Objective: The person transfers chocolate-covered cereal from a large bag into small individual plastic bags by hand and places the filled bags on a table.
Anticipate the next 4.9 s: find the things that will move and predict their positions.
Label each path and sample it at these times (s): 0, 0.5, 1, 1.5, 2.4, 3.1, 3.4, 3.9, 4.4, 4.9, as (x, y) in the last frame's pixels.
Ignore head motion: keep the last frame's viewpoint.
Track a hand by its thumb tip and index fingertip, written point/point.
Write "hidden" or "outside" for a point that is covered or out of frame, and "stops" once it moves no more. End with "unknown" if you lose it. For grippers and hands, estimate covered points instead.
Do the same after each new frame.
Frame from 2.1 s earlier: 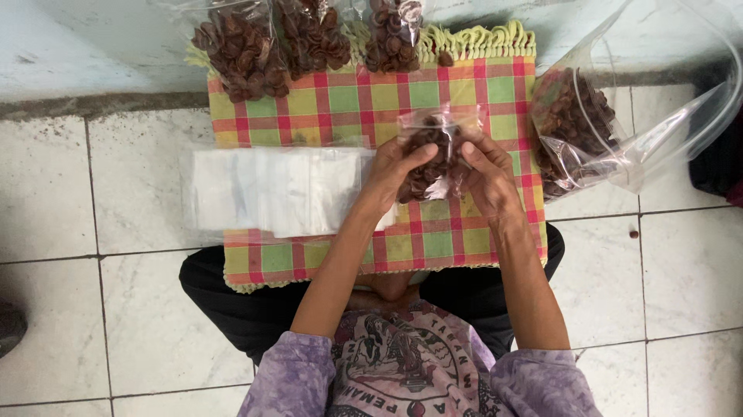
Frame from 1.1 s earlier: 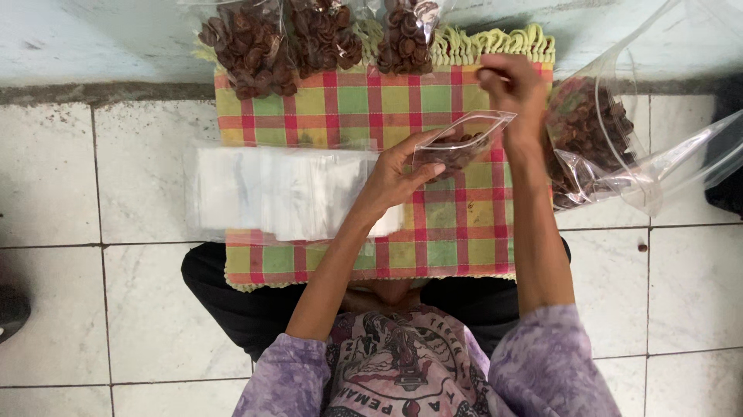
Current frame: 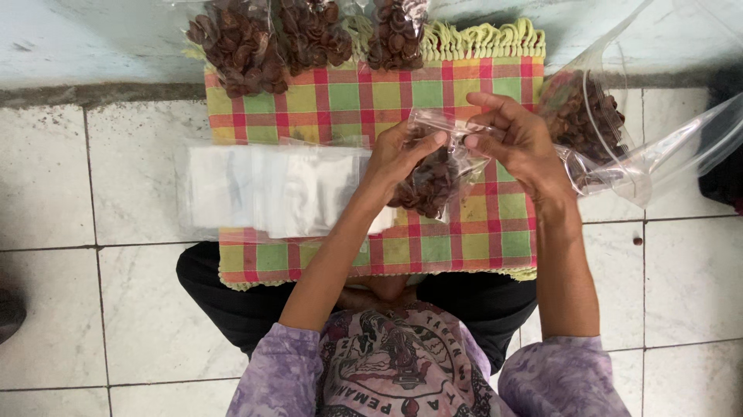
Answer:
small zip bag of chocolate cereal: (437, 168) (436, 185) (433, 179) (433, 180) (431, 181) (431, 185) (431, 186) (435, 177) stops
left hand: (440, 135)/(441, 126) (430, 126)/(438, 128) (443, 143)/(439, 132) (445, 148)/(440, 139) (436, 139)/(430, 137) (433, 137)/(430, 142) (431, 136)/(426, 139) (413, 121)/(424, 129) (449, 148)/(446, 144) (435, 135)/(436, 133)
right hand: (465, 142)/(472, 96) (465, 144)/(461, 150) (468, 150)/(468, 134) (453, 147)/(453, 141) (450, 144)/(449, 143) (444, 144)/(445, 146) (451, 137)/(447, 150) (481, 137)/(465, 142) (477, 147)/(475, 148) (475, 141)/(472, 143)

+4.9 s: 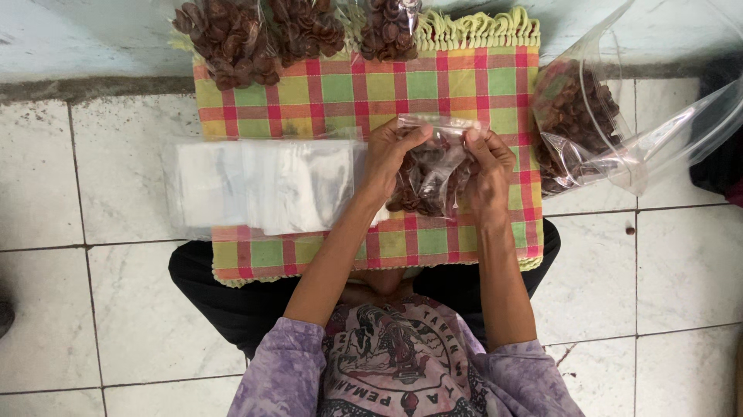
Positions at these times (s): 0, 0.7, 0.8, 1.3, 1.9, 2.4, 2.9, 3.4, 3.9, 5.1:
small zip bag of chocolate cereal: (432, 169) (425, 160) (425, 141) (399, 59) (331, 39) (317, 38) stops
pack of empty plastic bags: (275, 185) (275, 185) (275, 185) (275, 185) (275, 185) (275, 185) (275, 185) (277, 184) (281, 176) (293, 215)
left hand: (431, 127)/(432, 125) (423, 113)/(427, 116) (410, 96)/(414, 93) (371, 63)/(359, 30) (340, 89)/(343, 86) (351, 91)/(352, 88) (352, 94)/(356, 89) (340, 155)/(314, 124) (393, 165)/(377, 127) (382, 192)/(356, 157)
right hand: (471, 133)/(468, 135) (445, 116)/(444, 122) (441, 104)/(443, 101) (420, 67)/(428, 50) (351, 36)/(360, 31) (338, 27)/(345, 19) (352, 42)/(367, 13) (341, 183)/(349, 123) (396, 166)/(396, 134) (473, 149)/(511, 115)

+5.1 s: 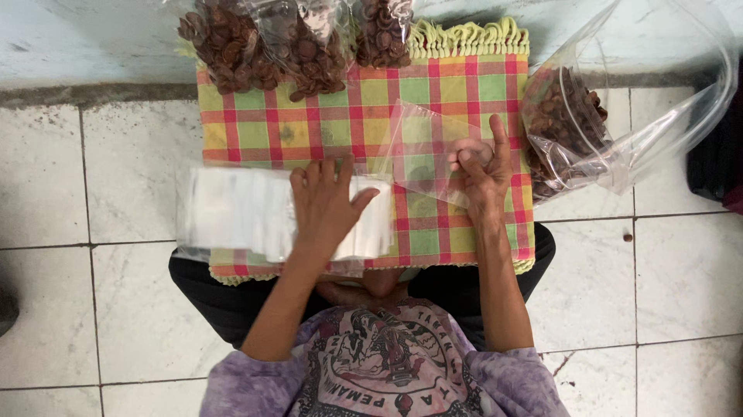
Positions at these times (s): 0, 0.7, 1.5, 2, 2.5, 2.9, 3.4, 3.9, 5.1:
pack of empty plastic bags: (288, 214) (303, 228) stops
left hand: (374, 192)/(350, 158) (406, 153)/(406, 152) (409, 162)/(411, 153) (407, 153)/(408, 152) (405, 154)/(406, 150) (426, 242)/(423, 229) (401, 148)/(397, 111) (415, 151)/(412, 144) (410, 153)/(411, 149)
right hand: (464, 153)/(500, 120) (471, 144)/(508, 107) (418, 162)/(420, 150) (416, 160)/(416, 152) (406, 163)/(411, 152) (414, 162)/(411, 153) (397, 168)/(403, 159) (433, 148)/(418, 146) (413, 164)/(426, 145)

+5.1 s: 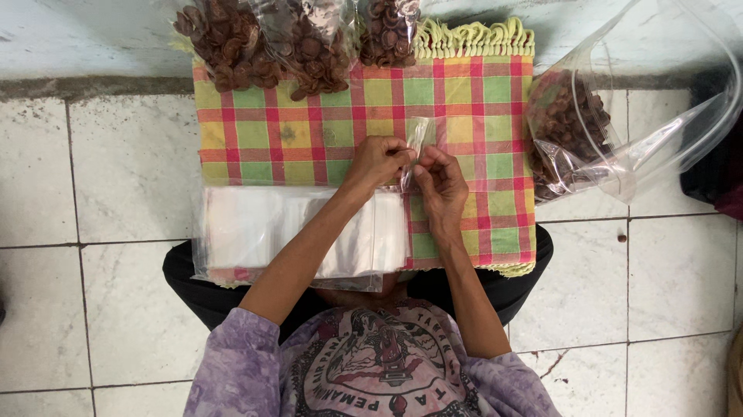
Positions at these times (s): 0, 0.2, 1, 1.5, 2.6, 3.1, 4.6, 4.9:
single empty clear zip bag: (445, 154) (446, 155) (448, 154) (448, 156) (448, 158) (442, 153) (425, 108) (423, 110)
left hand: (413, 156)/(413, 152) (414, 157)/(414, 156) (414, 152)/(416, 155) (420, 155)/(417, 142) (417, 154)/(422, 147) (408, 157)/(415, 153) (420, 157)/(408, 174) (420, 153)/(414, 163)
right hand: (416, 168)/(430, 149) (407, 170)/(426, 144) (428, 161)/(436, 144) (429, 155)/(433, 144) (422, 160)/(433, 145) (411, 167)/(417, 153) (420, 158)/(425, 148) (419, 155)/(425, 148)

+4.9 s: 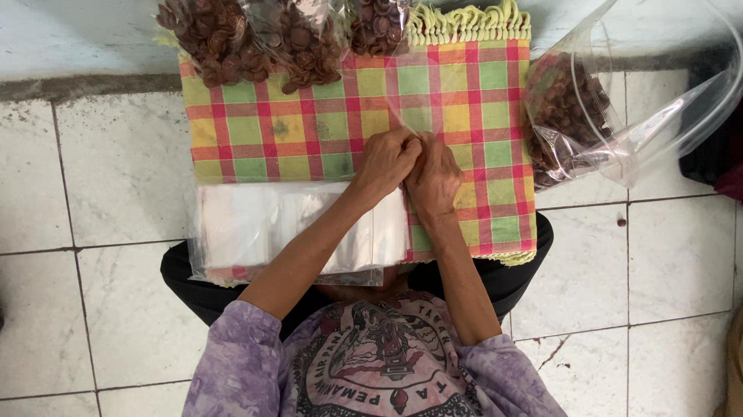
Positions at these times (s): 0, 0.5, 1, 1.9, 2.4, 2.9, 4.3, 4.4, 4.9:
single empty clear zip bag: (418, 98) (420, 97) (413, 101) (430, 106) (427, 110) (447, 106) (446, 127) stops
left hand: (416, 143)/(410, 154) (417, 153)/(413, 163) (409, 137)/(411, 112) (416, 157)/(423, 107) (423, 156)/(426, 106) (427, 158)/(428, 147) (449, 97)/(422, 65) (449, 95)/(436, 71) (447, 99)/(445, 83)
right hand: (415, 145)/(420, 138) (416, 148)/(415, 137) (414, 149)/(411, 138) (403, 167)/(411, 136) (393, 178)/(415, 135) (381, 170)/(434, 120) (422, 176)/(444, 120) (400, 178)/(432, 122) (449, 176)/(444, 152)

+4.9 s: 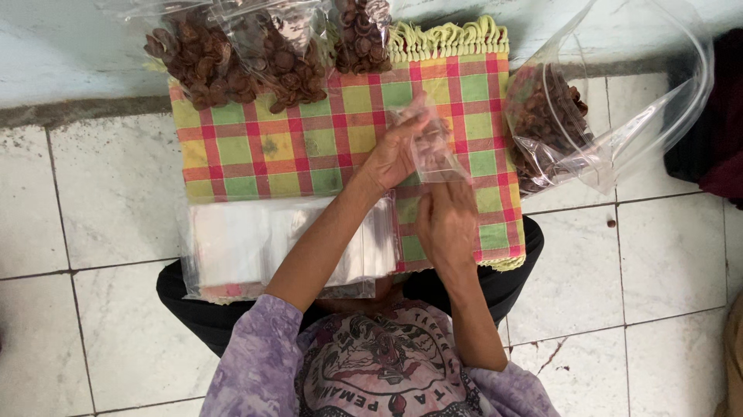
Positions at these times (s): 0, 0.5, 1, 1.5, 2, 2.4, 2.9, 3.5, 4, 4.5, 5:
single empty clear zip bag: (430, 139) (425, 140) (428, 142) (431, 138) (419, 147) (429, 137) (447, 142) (450, 142) (456, 138) (464, 140) (462, 137)
left hand: (428, 116)/(427, 99) (428, 119)/(429, 97) (439, 133)/(450, 133) (438, 135)/(449, 128) (418, 110)/(419, 99) (410, 96)/(431, 107) (465, 175)/(446, 120) (458, 164)/(444, 108) (463, 164)/(440, 98) (448, 158)/(440, 94) (451, 157)/(440, 95)
right hand: (432, 190)/(425, 167) (394, 190)/(425, 149) (370, 175)/(412, 131) (366, 176)/(419, 130) (394, 185)/(403, 160) (440, 174)/(432, 177) (473, 147)/(472, 131) (449, 143)/(467, 92) (451, 148)/(484, 78) (569, 84)/(571, 95) (506, 133)/(519, 81)

